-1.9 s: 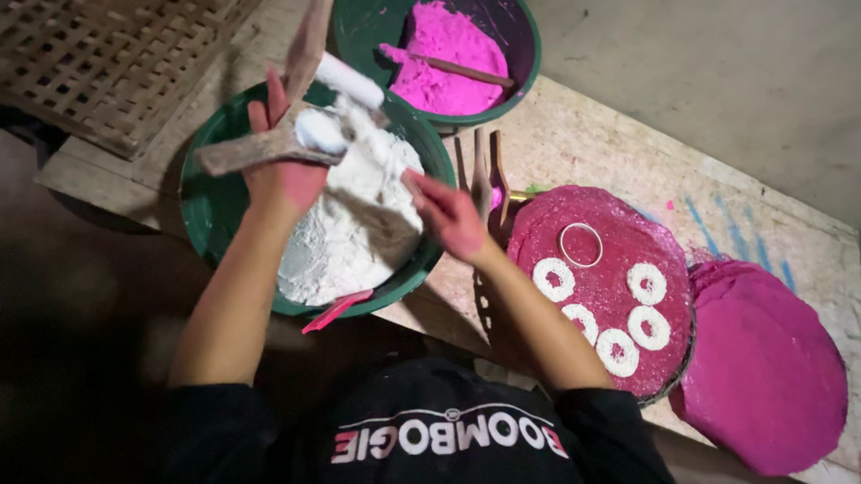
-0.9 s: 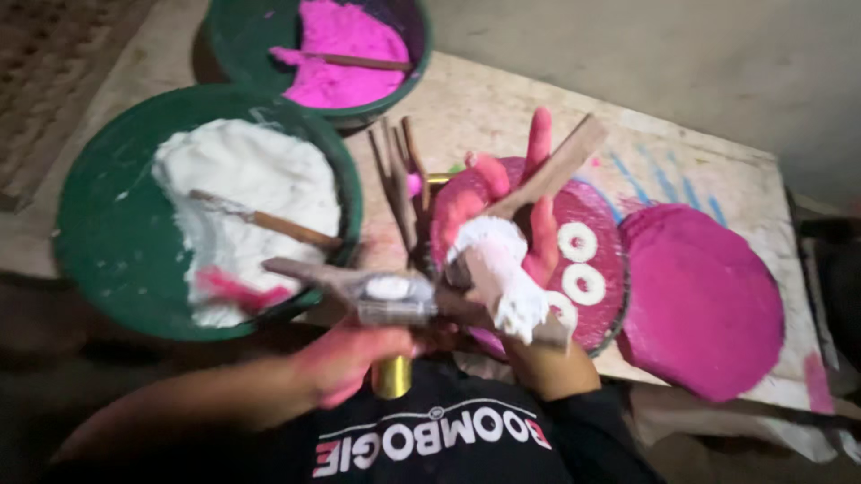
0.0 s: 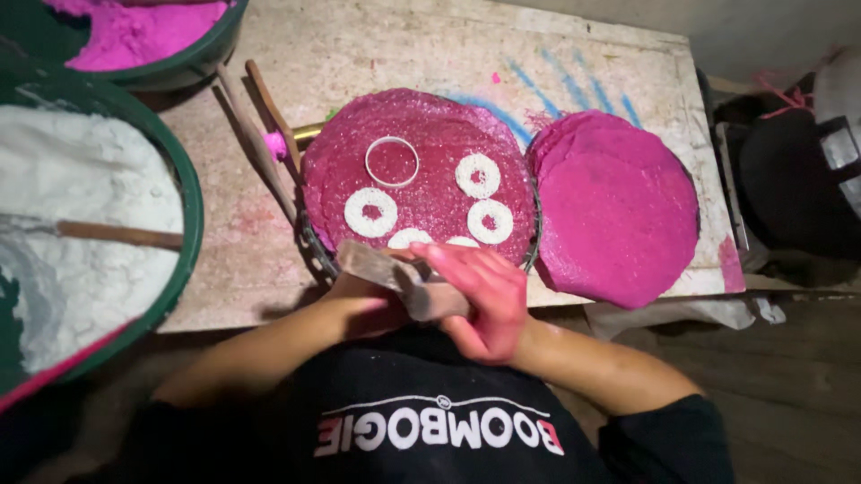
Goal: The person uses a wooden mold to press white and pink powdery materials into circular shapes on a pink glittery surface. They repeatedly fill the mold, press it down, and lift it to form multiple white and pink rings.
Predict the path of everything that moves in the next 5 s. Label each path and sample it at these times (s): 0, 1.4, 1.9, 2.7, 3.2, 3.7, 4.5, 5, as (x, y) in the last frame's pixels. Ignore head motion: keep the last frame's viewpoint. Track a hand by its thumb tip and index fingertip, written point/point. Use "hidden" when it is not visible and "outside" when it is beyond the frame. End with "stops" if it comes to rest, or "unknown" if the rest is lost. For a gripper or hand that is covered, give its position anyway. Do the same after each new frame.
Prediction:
wooden dough press with white plunger and brass nozzle: (404, 282) (540, 212) (528, 214) (507, 197) (499, 196) (488, 197) (399, 175) (363, 164)
thin white guide ring: (391, 160) (385, 182) (374, 195) (359, 195) (367, 191) (368, 196) (345, 191) (345, 191)
round tray with glittery pink sheet: (420, 188) (412, 185) (401, 184) stops
left hand: (409, 289)/(421, 260) (352, 227)/(322, 200) (361, 225)/(367, 212) (333, 215)/(340, 194) (351, 222)/(358, 206) (349, 228)/(358, 216) (256, 98)/(294, 83) (235, 108)/(257, 106)
right hand: (442, 311)/(430, 246) (485, 281)/(499, 238) (483, 283)/(496, 232) (446, 271)/(458, 242) (466, 265)/(467, 232) (460, 265)/(463, 232) (448, 177)/(444, 226) (397, 173)/(421, 222)

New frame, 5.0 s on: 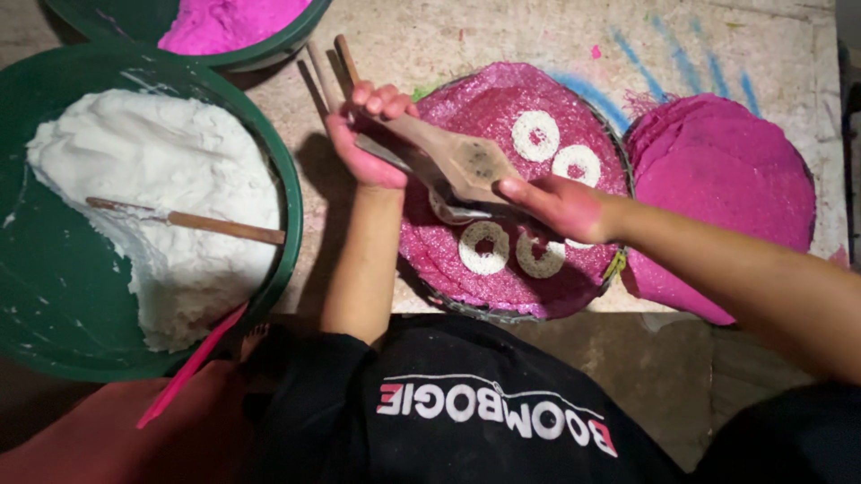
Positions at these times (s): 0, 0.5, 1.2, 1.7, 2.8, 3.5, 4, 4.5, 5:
wooden dough press with white plunger and brass nozzle: (464, 168) (463, 153) (523, 133) (631, 191) (557, 221) (516, 180) (525, 173) (555, 172) (600, 145)
thin white guide ring: (451, 204) (451, 204) (451, 204) (451, 207) hidden hidden (513, 212) stops
left hand: (339, 104)/(361, 103) (342, 89)/(367, 90) (410, 95)/(439, 85) (449, 239)/(452, 162) (480, 104)/(555, 107) (433, 108)/(453, 129) (435, 96)/(455, 117) (460, 94)/(492, 113) (507, 165)/(501, 135)
right hand: (505, 183)/(519, 231) (498, 178)/(507, 182) (568, 159)/(562, 164) (671, 251)/(601, 222) (610, 250)/(582, 280) (560, 202)/(565, 228) (558, 194)/(557, 203) (594, 188)/(596, 214) (627, 190)/(619, 217)

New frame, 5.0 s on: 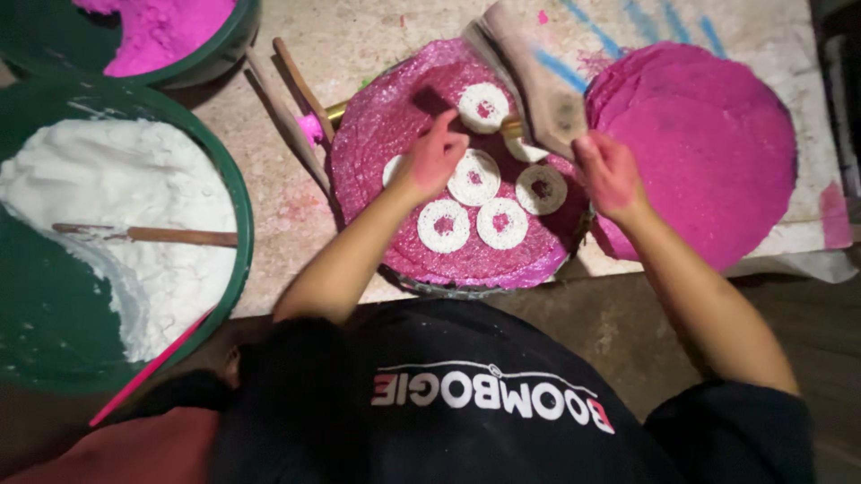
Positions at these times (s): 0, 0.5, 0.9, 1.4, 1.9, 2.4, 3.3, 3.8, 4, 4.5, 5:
wooden dough press with white plunger and brass nozzle: (545, 101) (581, 140) (583, 148) (597, 142) (568, 169) (445, 250) (449, 346) (432, 234) (396, 197) (320, 191) (314, 197)
thin white guide ring: (474, 177) (468, 176) (468, 174) (465, 151) (406, 122) (390, 115) stops
white dough ring: (474, 177) (474, 177) (474, 177) (474, 177) (474, 177) (474, 177) (474, 177) (474, 177) (474, 177) (474, 177) (443, 168)
left hand: (460, 135)/(452, 108) (445, 173)/(441, 128) (452, 179)/(444, 120) (470, 188)/(457, 110) (465, 199)/(456, 102) (460, 283)/(483, 226) (363, 305)/(365, 292) (397, 290)/(431, 263) (378, 265)/(393, 251) (331, 242)/(346, 239) (327, 247)/(336, 237)
right hand: (576, 140)/(575, 169) (603, 185)/(577, 197) (609, 187)/(578, 200) (618, 192)/(584, 201) (575, 221)/(558, 222) (486, 288)/(496, 244) (548, 367)/(554, 347) (543, 160)/(532, 155) (513, 128)/(530, 82) (488, 177)/(485, 155) (469, 181)/(464, 159)

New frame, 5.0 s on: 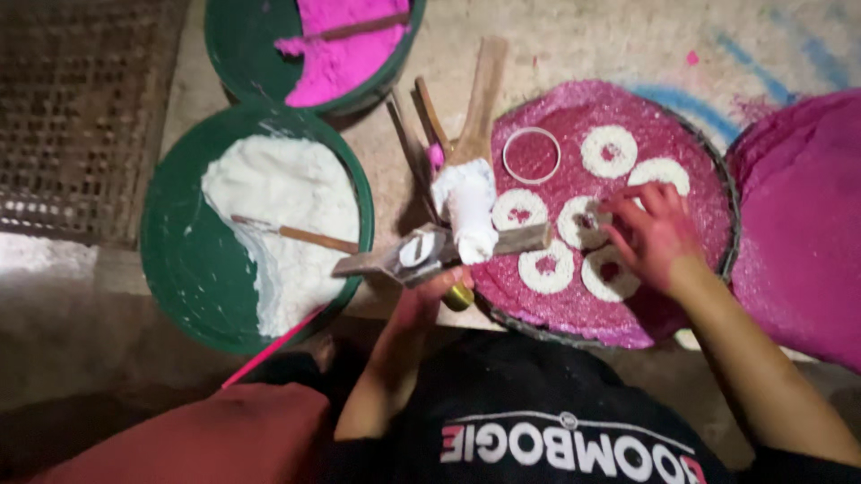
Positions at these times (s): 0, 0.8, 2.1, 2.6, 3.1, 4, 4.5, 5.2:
wooden dough press with white plunger and brass nozzle: (451, 229) (448, 231) (458, 209) (482, 217) (489, 213) (523, 228) (378, 247) (257, 285)
white dough ring: (583, 222) (580, 235) (579, 223) (589, 214) (599, 207) (520, 249) hidden hidden
left hand: (455, 276)/(463, 268) (453, 272)/(462, 265) (468, 255)/(472, 248) (485, 258)/(489, 243) (497, 258)/(498, 231) (546, 241)/(519, 180) (411, 266)/(364, 232) (295, 298)/(247, 288)
right hand: (608, 232)/(606, 209) (597, 251)/(590, 222) (580, 233)/(572, 194) (585, 227)/(579, 211) (607, 209)/(604, 192) (574, 268)/(537, 241) (555, 211)/(554, 179) (354, 229)/(347, 221)

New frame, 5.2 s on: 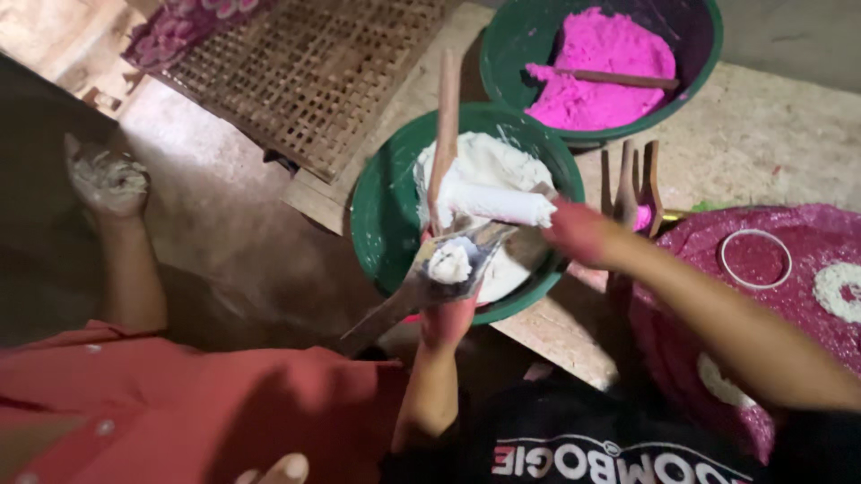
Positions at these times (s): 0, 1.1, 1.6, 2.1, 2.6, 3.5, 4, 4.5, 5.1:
wooden dough press with white plunger and brass nozzle: (457, 239) (720, 201) (850, 311) (794, 262) (856, 287) (779, 228) (813, 277) (556, 154) (792, 349)
wooden-handled knife with white dough: hidden (839, 356) outside outside outside (798, 316) (734, 308) (683, 303) (529, 250)
left hand: (481, 266)/(450, 238) (721, 252)/(722, 243) (826, 318)/outside (795, 299)/(811, 230) (841, 311)/outside (778, 262)/(751, 169) (780, 288)/(800, 216) (597, 213)/(578, 187) (674, 380)/(722, 382)
right hand: (549, 229)/(541, 218) (856, 415)/(855, 370) outside outside outside (810, 352)/(816, 318) outside (728, 354)/(692, 334) outside

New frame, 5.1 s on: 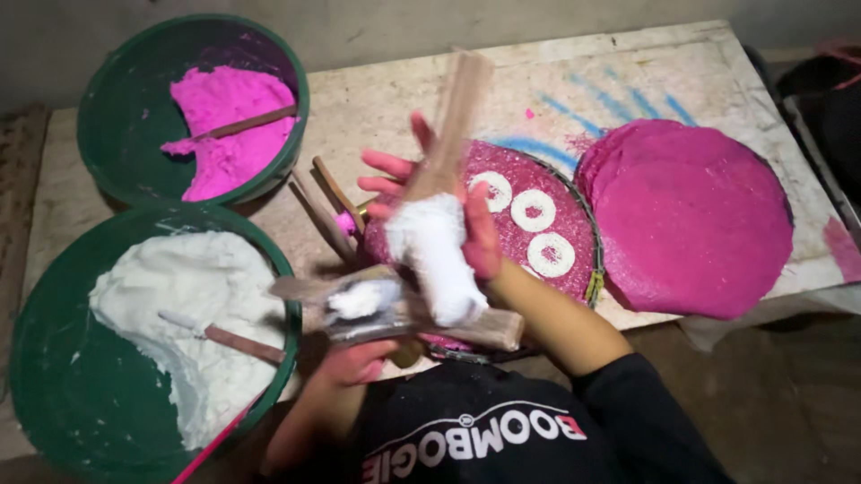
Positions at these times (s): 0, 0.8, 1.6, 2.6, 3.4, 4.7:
wooden dough press with white plunger and brass nozzle: (404, 282) (509, 265) (480, 287) (706, 243) (534, 276) (507, 218)
thin white guide ring: (412, 210) (412, 210) (412, 210) (488, 241) (507, 243) (507, 243)
left hand: (401, 345)/(421, 323) (478, 263)/(481, 256) (466, 270)/(481, 257) (469, 232)/(463, 226) (429, 184)/(487, 167) (422, 162)/(433, 166)
right hand: (489, 189)/(419, 125) (628, 216)/(670, 121) (505, 312)/(515, 241) (662, 332)/(662, 274) (586, 290)/(554, 322) (539, 234)/(539, 252)

